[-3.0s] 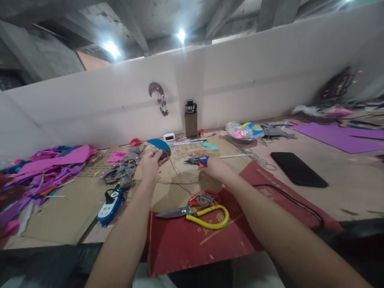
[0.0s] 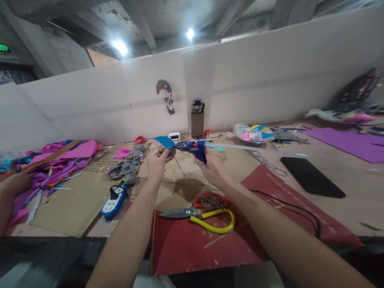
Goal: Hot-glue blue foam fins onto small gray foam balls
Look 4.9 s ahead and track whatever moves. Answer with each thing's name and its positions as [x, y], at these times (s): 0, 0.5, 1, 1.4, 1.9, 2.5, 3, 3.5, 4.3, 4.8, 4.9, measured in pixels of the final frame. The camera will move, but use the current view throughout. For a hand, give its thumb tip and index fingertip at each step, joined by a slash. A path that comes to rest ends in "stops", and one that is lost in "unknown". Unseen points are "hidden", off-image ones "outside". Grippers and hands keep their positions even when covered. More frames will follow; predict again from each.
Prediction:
blue and gray foam crescent: [167, 143] [166, 143] [170, 145] [179, 148] [182, 148] [183, 148] [184, 149] [183, 151] [187, 148] stops
blue hot glue gun: [197, 148] [198, 147] [204, 160] [216, 159] stops
left hand: [169, 149]/[169, 149] [167, 148]/[166, 149] [171, 149]/[170, 150] [179, 153]/[179, 152] [181, 153]/[179, 153] [183, 153]/[181, 153] [183, 153]/[181, 153] [184, 154]/[183, 156] [184, 154]/[180, 153] stops
right hand: [197, 158]/[195, 149] [198, 157]/[197, 147] [207, 158]/[211, 159] [183, 159]/[187, 156] [193, 153]/[194, 155] [193, 153]/[194, 155] [193, 154]/[193, 155] [190, 156]/[193, 157] [189, 158]/[187, 160] stops

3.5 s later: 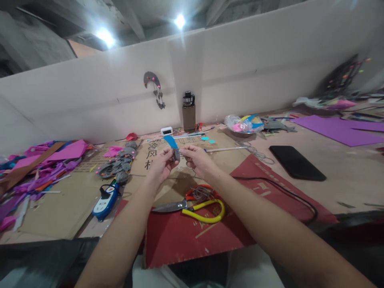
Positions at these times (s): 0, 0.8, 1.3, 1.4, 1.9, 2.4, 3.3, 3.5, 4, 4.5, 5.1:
blue and gray foam crescent: [173, 146] [176, 143] [177, 142] [177, 143] [160, 139] [160, 138] [166, 141] [166, 141] [164, 139] [160, 139] [165, 140]
blue hot glue gun: [205, 151] [205, 151] [205, 151] [205, 151] [205, 151] [197, 139] [181, 144] [180, 145] [181, 144] [185, 142] [196, 150]
left hand: [174, 150]/[173, 151] [174, 149]/[170, 149] [173, 147]/[169, 147] [173, 146]/[171, 148] [157, 143]/[156, 145] [160, 145]/[157, 145] [165, 147]/[162, 148] stops
right hand: [180, 151]/[183, 152] [179, 153]/[177, 155] [181, 153]/[178, 155] [180, 155]/[177, 156] [200, 145]/[203, 149] [199, 151]/[200, 146] [183, 156]/[181, 150] [183, 157]/[180, 149] [185, 155]/[182, 146] [186, 154]/[185, 147] [200, 155]/[204, 152]

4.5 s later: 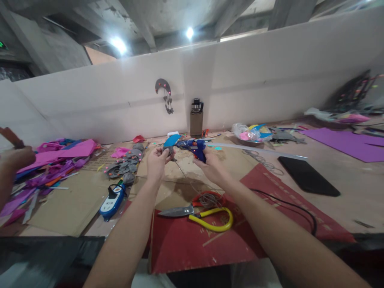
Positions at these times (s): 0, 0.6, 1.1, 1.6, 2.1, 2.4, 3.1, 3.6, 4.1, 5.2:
blue and gray foam crescent: [170, 142] [174, 143] [177, 144] [183, 147] [184, 147] [185, 146] [187, 148] [189, 147] [186, 149] [187, 151]
blue hot glue gun: [197, 147] [205, 155] [220, 159] stops
left hand: [170, 148]/[167, 149] [173, 149]/[169, 150] [176, 150]/[172, 150] [177, 150]/[176, 152] [177, 150]/[177, 152] [178, 151]/[179, 152] [180, 153]/[184, 153] [192, 159]/[184, 157] [190, 158]/[186, 155] [190, 157]/[186, 158]
right hand: [194, 159]/[194, 152] [208, 161]/[211, 158] [181, 158]/[182, 156] [189, 151]/[189, 154] [190, 150]/[190, 152] [191, 150]/[190, 152] [190, 153]/[191, 155] [191, 153]/[192, 154] [189, 154]/[190, 154] [194, 152]/[193, 154]

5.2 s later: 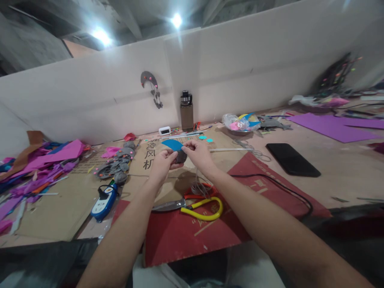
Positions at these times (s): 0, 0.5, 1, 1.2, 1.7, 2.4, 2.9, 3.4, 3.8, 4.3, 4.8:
blue and gray foam crescent: [176, 146] [174, 146] [172, 146] [167, 145] [151, 142] [110, 143] [133, 137] [151, 139] [153, 140] stops
blue hot glue gun: [204, 152] [204, 152] [204, 152] [204, 152] [204, 152] [204, 152] [204, 152] [193, 141] [169, 145] [169, 149] [172, 148]
bundle of gray twine: [200, 189] [199, 190] [199, 190] [198, 187] [196, 189] [198, 181] [180, 202] stops
left hand: [179, 152]/[175, 154] [175, 150]/[173, 151] [174, 150]/[172, 152] [168, 148]/[167, 149] [151, 145]/[151, 144] [110, 145]/[110, 145] [135, 140]/[134, 141] [155, 144]/[150, 145] [159, 144]/[154, 147] [162, 145]/[159, 148] [161, 145]/[158, 147]
right hand: [183, 147]/[183, 148] [181, 150]/[180, 151] [180, 152]/[181, 149] [180, 151]/[180, 151] [173, 168]/[172, 173] [195, 181]/[185, 180] [198, 151]/[205, 157] [198, 149]/[198, 147] [181, 155]/[178, 148] [180, 158]/[178, 154] [180, 156]/[181, 155]

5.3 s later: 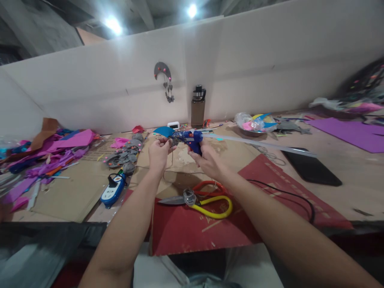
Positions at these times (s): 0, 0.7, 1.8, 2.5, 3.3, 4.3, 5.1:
blue and gray foam crescent: [166, 133] [166, 132] [170, 133] [177, 134] [181, 136] [181, 137] [185, 136]
blue hot glue gun: [193, 139] [197, 137] [204, 148] [222, 149] stops
left hand: [173, 138]/[169, 140] [171, 136]/[167, 140] [173, 138]/[169, 140] [179, 141]/[175, 141] [183, 142]/[178, 142] [183, 141]/[180, 143] [186, 146]/[182, 143]
right hand: [190, 151]/[190, 149] [193, 148]/[194, 149] [205, 145]/[210, 146] [188, 141]/[188, 142] [194, 137]/[193, 139] [188, 141]/[190, 143] [189, 141]/[191, 144]

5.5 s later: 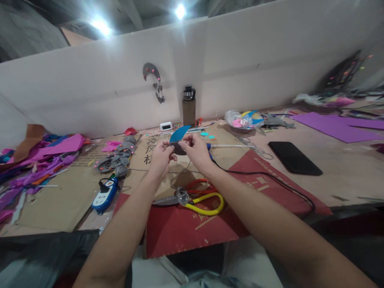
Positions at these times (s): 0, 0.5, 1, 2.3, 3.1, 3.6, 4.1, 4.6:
blue and gray foam crescent: [178, 136] [177, 136] [147, 130] [151, 130] [162, 136] [165, 140] stops
blue hot glue gun: [208, 147] [208, 147] [208, 147] [199, 147] [193, 130] [185, 138] stops
bundle of gray twine: [183, 195] [182, 195] [183, 195] [214, 183] stops
left hand: [177, 146]/[173, 144] [173, 141]/[169, 143] [144, 138]/[146, 137] [149, 138]/[150, 137] [159, 142]/[158, 143] [165, 142]/[162, 145] stops
right hand: [181, 142]/[184, 140] [179, 144]/[183, 141] [172, 166]/[175, 171] [200, 155]/[202, 154] [190, 142]/[192, 130] [184, 148]/[183, 134] [183, 150]/[182, 137] [184, 149]/[183, 137]

